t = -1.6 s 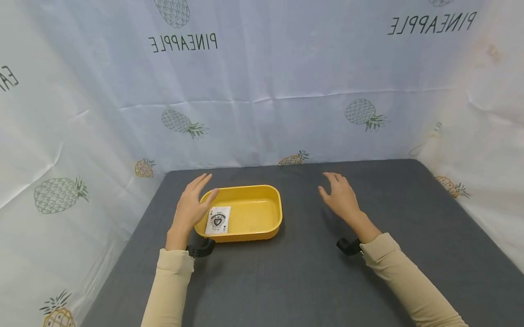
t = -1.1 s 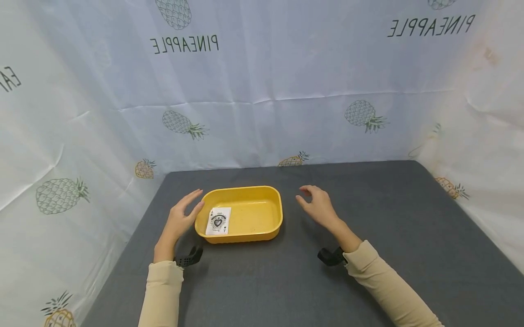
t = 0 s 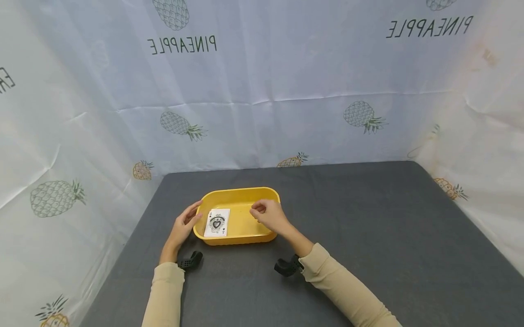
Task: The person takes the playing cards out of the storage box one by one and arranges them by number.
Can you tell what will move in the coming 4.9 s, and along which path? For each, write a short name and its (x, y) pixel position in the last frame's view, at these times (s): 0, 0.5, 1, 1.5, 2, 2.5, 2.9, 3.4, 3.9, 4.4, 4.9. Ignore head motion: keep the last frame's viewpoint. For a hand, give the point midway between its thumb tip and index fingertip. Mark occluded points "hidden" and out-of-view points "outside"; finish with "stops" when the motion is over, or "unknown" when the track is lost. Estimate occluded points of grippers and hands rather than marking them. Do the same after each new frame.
ace of spades card: (216, 223) (216, 223) (216, 223) (216, 223) (221, 219) (221, 218) (224, 217) (229, 216) (233, 214) (240, 207) (249, 198)
right hand: (249, 213) (240, 220) (237, 221) (233, 221) (232, 220) (229, 222) (231, 221) (236, 219) (240, 218) (247, 212) (257, 202)

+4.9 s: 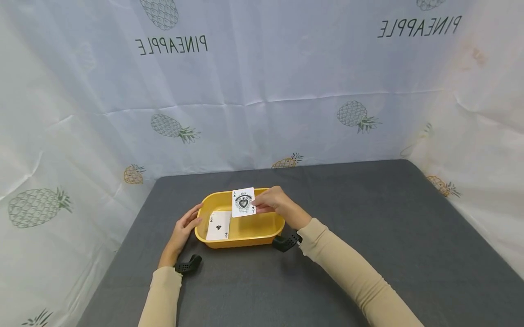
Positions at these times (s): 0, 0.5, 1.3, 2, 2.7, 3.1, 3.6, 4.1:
ace of spades card: (243, 202) (255, 191) (278, 180) (297, 179) (301, 183) (301, 185) stops
right hand: (252, 205) (263, 195) (288, 182) (306, 181) (311, 184) (312, 186) stops

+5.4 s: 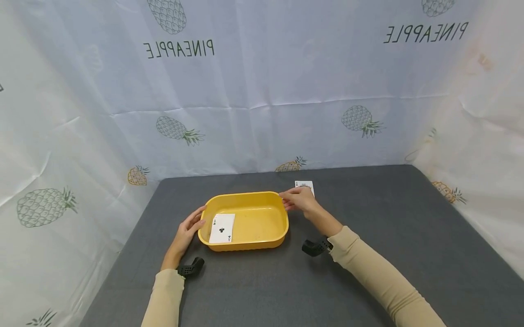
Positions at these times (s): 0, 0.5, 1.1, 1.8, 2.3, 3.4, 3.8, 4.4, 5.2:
ace of clubs card: (222, 229) (222, 229) (222, 229) (222, 229) (220, 227) (222, 227) (226, 226) (232, 219) (268, 208)
right hand: (280, 198) (260, 209) (242, 225) (231, 229) (229, 227) (228, 232) (231, 229) (240, 220) (277, 209)

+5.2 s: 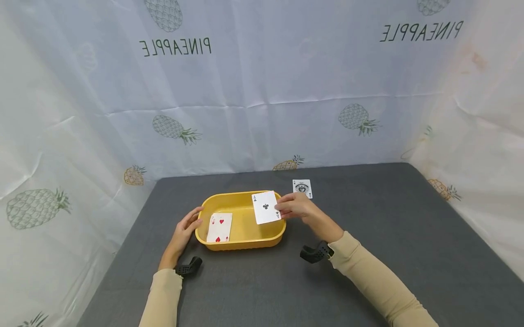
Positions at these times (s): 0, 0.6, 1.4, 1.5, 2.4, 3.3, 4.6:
ace of clubs card: (266, 207) (294, 196) (325, 190) (328, 190) (339, 189) stops
right hand: (276, 208) (305, 197) (335, 192) (339, 191) (352, 190) (352, 190) (327, 192)

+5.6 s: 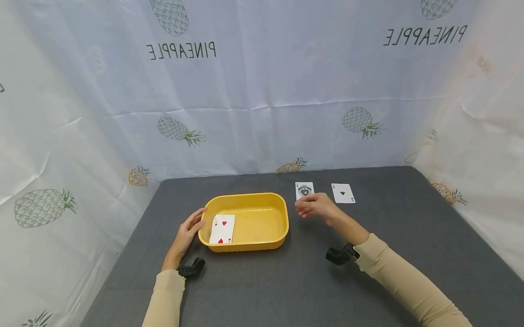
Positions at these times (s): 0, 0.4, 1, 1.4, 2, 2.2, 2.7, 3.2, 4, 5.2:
two of hearts card: (223, 230) (223, 230) (223, 230) (223, 230) (223, 230) (223, 230) (223, 230) (221, 228) (227, 223) (274, 216)
right hand: (296, 207) (281, 214) (261, 225) (246, 231) (237, 233) (234, 232) (231, 228) (225, 230) (234, 224) (284, 216)

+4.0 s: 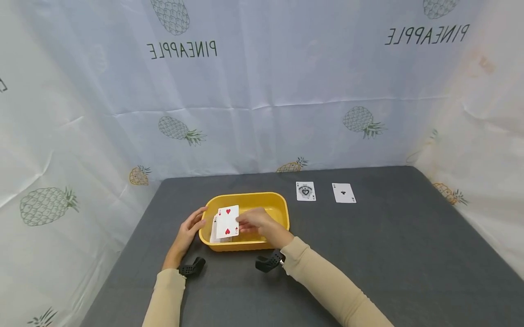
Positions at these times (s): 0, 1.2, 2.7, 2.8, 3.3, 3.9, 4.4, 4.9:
two of hearts card: (228, 222) (274, 215) (309, 219) stops
right hand: (235, 223) (284, 216) (318, 220) (318, 221) (319, 221) (319, 221) (295, 216) (266, 220)

